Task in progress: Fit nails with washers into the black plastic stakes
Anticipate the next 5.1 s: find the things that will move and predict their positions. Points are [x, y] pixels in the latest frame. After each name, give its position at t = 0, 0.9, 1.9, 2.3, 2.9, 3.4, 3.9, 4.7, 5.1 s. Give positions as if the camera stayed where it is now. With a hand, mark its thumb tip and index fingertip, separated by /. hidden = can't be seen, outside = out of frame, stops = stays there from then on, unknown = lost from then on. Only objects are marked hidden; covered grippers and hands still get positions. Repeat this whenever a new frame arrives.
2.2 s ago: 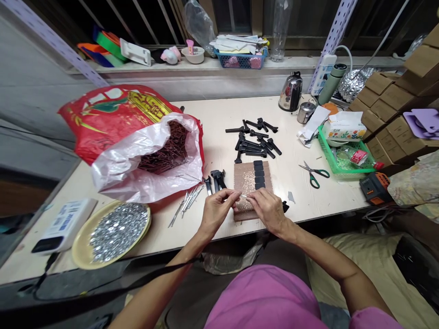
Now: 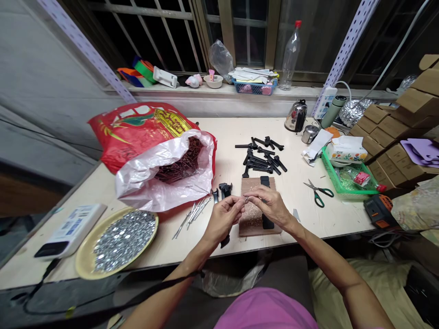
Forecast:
left hand: [247, 201]/[243, 207] [243, 201]/[246, 203] [253, 202]/[252, 204] [252, 205]/[252, 208] [254, 207]/[255, 210] stops
right hand: [248, 197]/[242, 199] [249, 189]/[249, 199] [250, 194]/[247, 201] [252, 199]/[246, 204] [254, 201]/[250, 207] [254, 203]/[251, 203] [253, 203]/[253, 208] [253, 201]/[250, 201] [251, 202]/[253, 205]

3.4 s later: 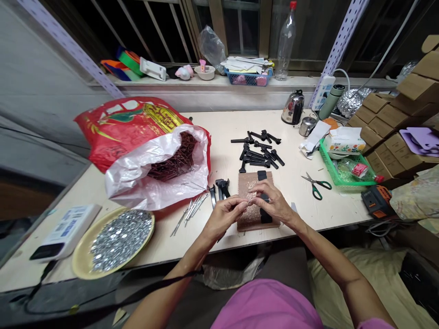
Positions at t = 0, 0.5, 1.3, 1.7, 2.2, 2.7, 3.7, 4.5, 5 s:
black plastic stake with nail: hidden hidden hidden hidden [242, 214] [263, 200] [288, 183] [284, 211] hidden
left hand: [251, 202]/[252, 207] [249, 204]/[253, 206] [251, 201]/[250, 205] [251, 202]/[252, 206] [246, 190]/[248, 192] [248, 188]/[251, 186] [250, 210]/[250, 191] [252, 210]/[251, 192] [212, 198]/[214, 190]
right hand: [250, 198]/[247, 198] [249, 198]/[250, 203] [249, 196]/[246, 196] [247, 197]/[249, 199] [244, 200]/[241, 197] [256, 191]/[254, 193] [269, 186]/[269, 194] [273, 212]/[274, 217] [253, 245]/[249, 257]

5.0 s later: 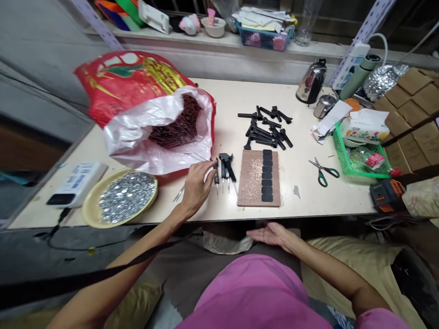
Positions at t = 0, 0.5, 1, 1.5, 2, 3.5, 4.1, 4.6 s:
black plastic stake with nail: [216, 173] [216, 173] [210, 173] [201, 173] [183, 176] [229, 180] [244, 182] [242, 184]
left hand: [214, 170]/[218, 163] [138, 173]/[146, 171] [133, 180]/[141, 179] [132, 179]/[137, 182] [130, 179]/[135, 177] [154, 168]/[158, 167] [182, 175]/[182, 175] [182, 174]/[184, 175]
right hand: [252, 221]/[246, 231] [219, 187]/[215, 189] [198, 170]/[190, 173] [185, 172]/[176, 174] [168, 176]/[156, 177] [179, 174]/[172, 172] [192, 176]/[200, 179] [192, 177]/[199, 179]

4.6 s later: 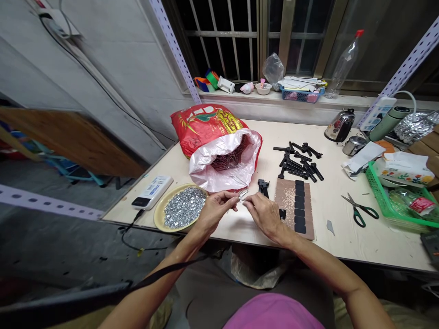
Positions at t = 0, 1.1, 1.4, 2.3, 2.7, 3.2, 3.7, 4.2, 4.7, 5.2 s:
black plastic stake with nail: [281, 213] [244, 210] [238, 219] hidden hidden [229, 223] hidden hidden hidden hidden
left hand: [242, 198]/[237, 198] [254, 195]/[255, 193] [249, 192]/[254, 192] [251, 197]/[256, 189] [252, 201]/[260, 192] [254, 203]/[262, 201] [255, 204]/[264, 199] [258, 205]/[266, 201] [261, 205]/[266, 201] [263, 204]/[268, 202]
right hand: [243, 201]/[245, 202] [248, 188]/[247, 190] [255, 182]/[250, 176] [257, 182]/[252, 186] [257, 190]/[256, 191] [262, 194]/[258, 197] [265, 195]/[261, 197] [268, 195]/[263, 197] [267, 195]/[264, 197] [269, 193]/[267, 197]

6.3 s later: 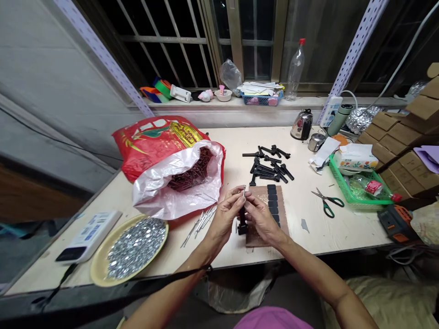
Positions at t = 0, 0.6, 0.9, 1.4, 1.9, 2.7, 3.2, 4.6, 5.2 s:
black plastic stake with nail: [242, 219] [275, 211] [287, 208] [303, 204] [290, 209] hidden hidden hidden hidden
black plastic stake with nail: [231, 205] [231, 205] [231, 205] [231, 205] [231, 205] [223, 208] [217, 209] [110, 307] [111, 298]
left hand: [246, 198]/[249, 194] [263, 220]/[264, 205] [263, 222]/[262, 202] [261, 221]/[262, 202] [261, 220]/[263, 202] [242, 217]/[245, 219] [233, 225]/[236, 236] [112, 246]/[133, 233] [111, 237]/[134, 224]
right hand: [242, 202]/[236, 201] [281, 191]/[280, 195] [281, 206]/[279, 210] [285, 210]/[284, 212] [279, 208]/[278, 213] [257, 276]/[257, 290] [258, 204]/[258, 203] [129, 229]/[128, 231] [119, 224]/[121, 224]

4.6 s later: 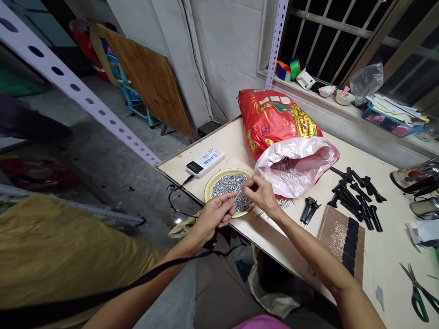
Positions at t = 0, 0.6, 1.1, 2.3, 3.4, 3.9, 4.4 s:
black plastic stake with nail: [212, 239] [216, 234] [218, 235] [251, 231] [264, 239] [317, 240] hidden
left hand: [241, 199]/[242, 192] [248, 194]/[247, 186] [255, 201]/[258, 193] [295, 215]/[291, 212] [312, 225]/[299, 225] [357, 231]/[340, 225] [351, 257]/[347, 241]
right hand: [244, 188]/[243, 190] [249, 184]/[248, 184] [257, 192]/[250, 191] [302, 212]/[288, 209] [327, 210]/[306, 223] [332, 229]/[320, 224] [374, 251]/[367, 251]

